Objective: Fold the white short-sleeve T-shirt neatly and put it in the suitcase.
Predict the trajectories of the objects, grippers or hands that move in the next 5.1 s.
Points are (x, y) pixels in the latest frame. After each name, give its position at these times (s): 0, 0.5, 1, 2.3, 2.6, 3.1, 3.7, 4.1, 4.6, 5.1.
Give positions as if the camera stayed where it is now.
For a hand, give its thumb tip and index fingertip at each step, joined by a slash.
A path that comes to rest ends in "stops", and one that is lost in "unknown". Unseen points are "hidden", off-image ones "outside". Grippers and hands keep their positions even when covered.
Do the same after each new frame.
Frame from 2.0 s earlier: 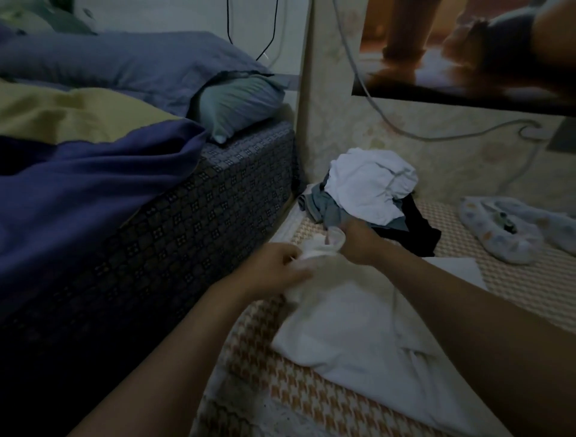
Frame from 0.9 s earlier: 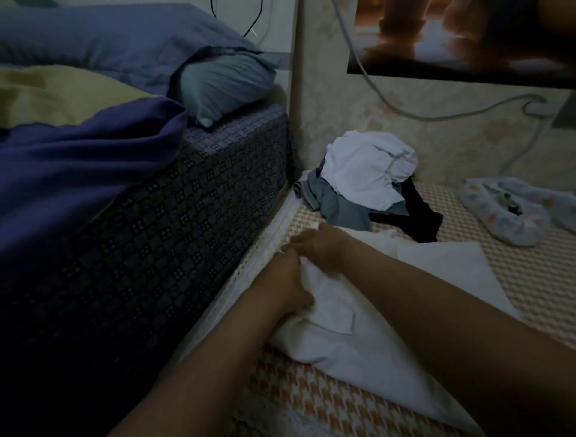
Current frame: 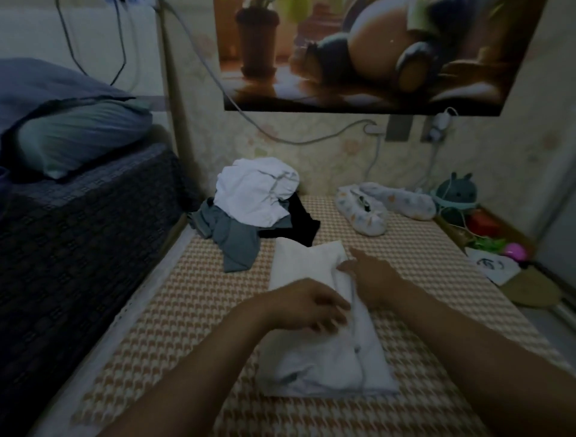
white short-sleeve T-shirt: (322, 335) (325, 315) (320, 308) (322, 293) (319, 295) (323, 297) (319, 299) (316, 301) (310, 312) (315, 323)
left hand: (338, 311)/(346, 308) (330, 331)/(323, 292) (332, 388)/(323, 311) (346, 339)/(339, 296) (312, 342)/(309, 294) (294, 332)/(304, 291) (283, 271)/(278, 255) (323, 301)/(310, 274) (304, 284)/(292, 268) (316, 279)/(292, 267)
right hand: (338, 282)/(342, 262) (339, 267)/(333, 263) (331, 331)/(329, 297) (350, 286)/(354, 271) (339, 307)/(332, 290) (358, 324)/(345, 303) (352, 274)/(366, 251) (322, 295)/(322, 271) (319, 312)/(321, 285) (323, 321)/(330, 283)

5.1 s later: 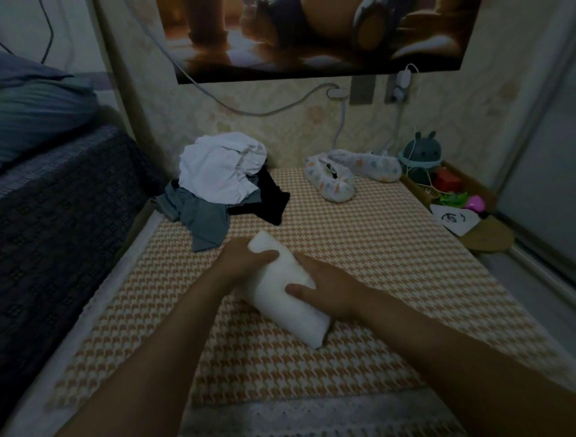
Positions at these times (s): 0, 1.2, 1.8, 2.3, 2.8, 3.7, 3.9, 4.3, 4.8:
white short-sleeve T-shirt: (281, 288) (418, 310) (464, 297) outside outside outside outside outside outside
left hand: (279, 247)/(257, 239) (393, 292)/(386, 266) (401, 325)/(407, 271) outside outside outside outside outside outside
right hand: (285, 285)/(294, 250) (410, 288)/(403, 256) (457, 303)/(441, 268) outside outside outside outside outside outside

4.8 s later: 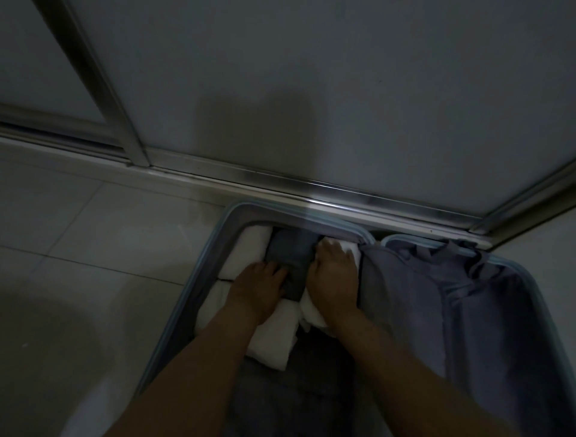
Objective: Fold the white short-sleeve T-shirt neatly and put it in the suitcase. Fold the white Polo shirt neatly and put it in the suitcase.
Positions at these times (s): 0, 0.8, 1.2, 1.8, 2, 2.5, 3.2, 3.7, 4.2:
left hand: (284, 292)/(279, 281) (297, 330)/(293, 273) (289, 308)/(281, 275) (194, 256)/(190, 246) outside unknown
right hand: (316, 264)/(315, 256) (312, 288)/(318, 260) (301, 279)/(319, 256) (215, 237)/(224, 235) outside unknown

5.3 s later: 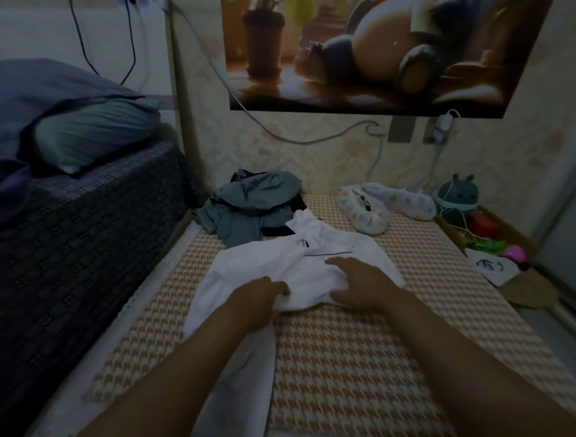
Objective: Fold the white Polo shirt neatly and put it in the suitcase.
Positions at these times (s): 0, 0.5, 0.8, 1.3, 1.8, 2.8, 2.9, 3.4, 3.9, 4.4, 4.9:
white polo shirt: (284, 279) (299, 288) (294, 282) (304, 276) (339, 332) (351, 319) (353, 316) (315, 304) (330, 290) (301, 299) (282, 300)
left hand: (283, 312)/(290, 286) (299, 280)/(311, 275) (257, 255)/(267, 241) (294, 258)/(293, 267) (297, 315)/(306, 286) (316, 264)/(318, 252) (314, 263)/(319, 257) (260, 249)/(267, 230) (307, 244)/(308, 217) (237, 260)/(230, 266) (200, 242)/(202, 223)
right hand: (333, 289)/(327, 266) (338, 292)/(336, 282) (330, 265)/(324, 235) (315, 269)/(308, 267) (422, 308)/(421, 301) (396, 279)/(399, 277) (394, 260)/(396, 261) (341, 253)/(333, 238) (377, 255)/(373, 259) (263, 268)/(267, 259) (275, 277)/(278, 252)

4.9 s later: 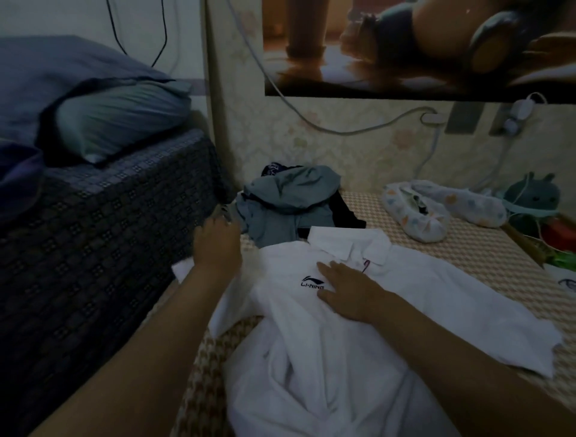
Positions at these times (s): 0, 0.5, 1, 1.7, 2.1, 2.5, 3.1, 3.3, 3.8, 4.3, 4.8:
white polo shirt: (337, 329) (345, 349) (349, 363) (376, 370) (374, 379) (355, 384) (368, 395) (382, 418) (378, 380) (357, 307) (349, 302)
left hand: (233, 244)/(235, 222) (244, 369)/(281, 359) (247, 367)/(251, 347) (357, 395)/(364, 353) (327, 369)/(344, 376) (306, 389)/(312, 361) (347, 373)/(338, 369) outside/(394, 422) (354, 357)/(339, 338) (357, 303)/(354, 269) (320, 255)/(308, 279)
right hand: (318, 290)/(320, 260) (383, 353)/(373, 361) outside/(361, 390) (446, 430)/(422, 417) (510, 363)/(495, 350) (356, 434)/(367, 415) (407, 412)/(398, 409) outside/(461, 417) (476, 423)/(470, 420) (403, 288)/(403, 258) (382, 253)/(387, 259)

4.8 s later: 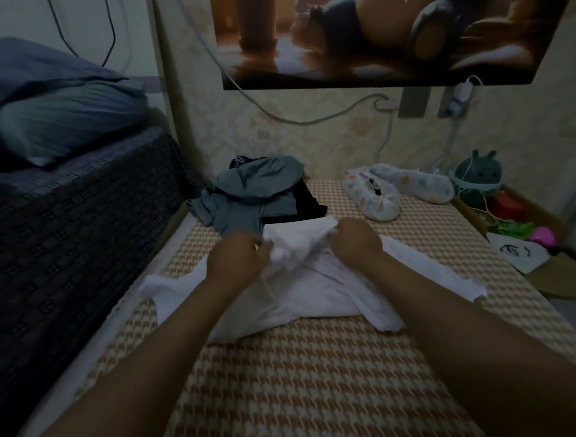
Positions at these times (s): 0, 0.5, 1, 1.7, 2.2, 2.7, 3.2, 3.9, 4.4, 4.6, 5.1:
white polo shirt: (301, 279) (301, 275) (304, 272) (288, 279) (304, 283) (306, 296) (331, 307) (341, 304) (337, 314) (347, 319) (336, 311)
left hand: (269, 238)/(259, 261) (251, 283)/(226, 267) (168, 266)/(182, 266) (316, 302)/(315, 283) (342, 313)/(334, 319) (468, 382)/(436, 332) (506, 368)/(513, 354) (419, 335)/(403, 330) (357, 272)/(349, 250) (354, 264)/(346, 244) (274, 276)/(273, 259)
right hand: (333, 233)/(339, 239) (292, 260)/(288, 242) (291, 311)/(276, 290) (396, 251)/(403, 252) (426, 292)/(431, 296) (446, 282)/(460, 276) (499, 278)/(500, 267) (467, 323)/(459, 294) (406, 262)/(405, 248) (402, 257)/(401, 243) (307, 282)/(306, 262)

